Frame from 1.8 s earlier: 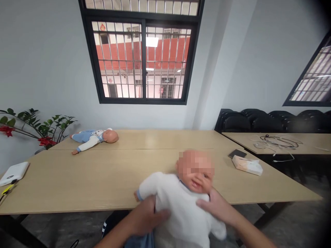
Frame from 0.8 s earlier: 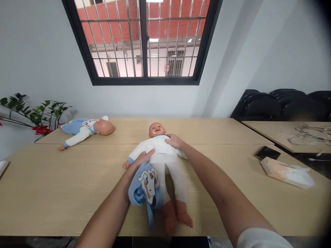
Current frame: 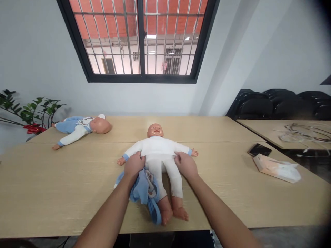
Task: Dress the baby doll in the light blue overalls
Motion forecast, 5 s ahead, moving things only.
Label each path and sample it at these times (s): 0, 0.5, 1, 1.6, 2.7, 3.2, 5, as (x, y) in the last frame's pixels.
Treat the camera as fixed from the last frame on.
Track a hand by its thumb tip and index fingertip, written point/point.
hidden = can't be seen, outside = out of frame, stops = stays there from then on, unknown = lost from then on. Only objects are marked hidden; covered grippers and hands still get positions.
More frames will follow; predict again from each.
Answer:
baby doll in white outfit: (159, 156) (159, 159) (156, 141) stops
light blue overalls: (143, 191) (138, 198) (139, 196) (143, 216) (162, 189) (156, 201) (160, 198)
left hand: (143, 156)/(142, 158) (149, 161)/(146, 165) (142, 171)/(142, 168) (143, 196)/(140, 198) (144, 165)/(151, 160) (143, 228)/(154, 202) (146, 226)/(154, 211)
right hand: (177, 157)/(175, 156) (164, 176)/(166, 159) (162, 146)/(165, 139) (168, 227)/(168, 230) (136, 225)/(137, 206) (163, 221)/(157, 210) (158, 214)/(158, 212)

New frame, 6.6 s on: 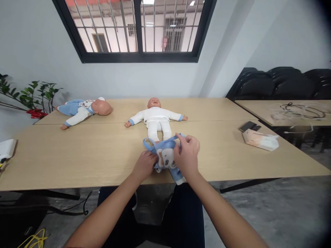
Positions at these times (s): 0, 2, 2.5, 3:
light blue overalls: (167, 157) (165, 163) (164, 163) (155, 163)
left hand: (154, 161)/(157, 161) (158, 162)/(159, 159) (154, 162)/(157, 155) (140, 154)/(135, 148)

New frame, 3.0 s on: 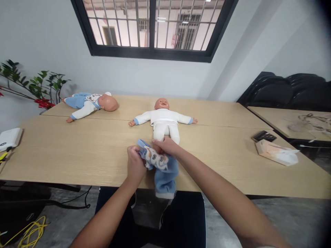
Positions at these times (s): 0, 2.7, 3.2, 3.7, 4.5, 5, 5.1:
light blue overalls: (161, 168) (148, 168) (149, 169) (161, 141) (162, 150) (165, 154) (165, 154)
left hand: (145, 157)/(141, 150) (146, 153)/(142, 150) (142, 151)/(140, 151) (142, 158)/(138, 156) (145, 160)/(140, 171) (184, 132)/(178, 129) (183, 136)/(173, 135)

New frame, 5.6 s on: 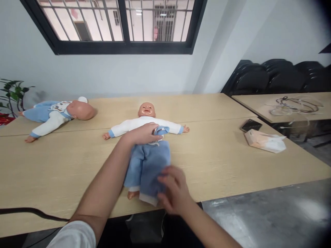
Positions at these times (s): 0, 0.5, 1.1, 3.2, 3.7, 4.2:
light blue overalls: (150, 164) (149, 165) (150, 162) (151, 163) (149, 171) (148, 176)
right hand: (162, 184)/(160, 173) (173, 196)/(162, 186) (178, 190)/(172, 183) (182, 153)/(184, 139) (176, 157)/(168, 145) (173, 170)/(166, 150)

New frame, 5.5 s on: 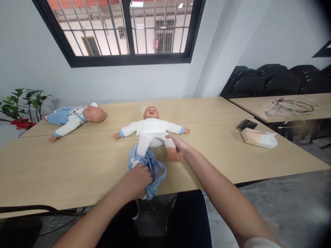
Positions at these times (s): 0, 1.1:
left hand: (147, 186)/(151, 187) (136, 174)/(131, 175)

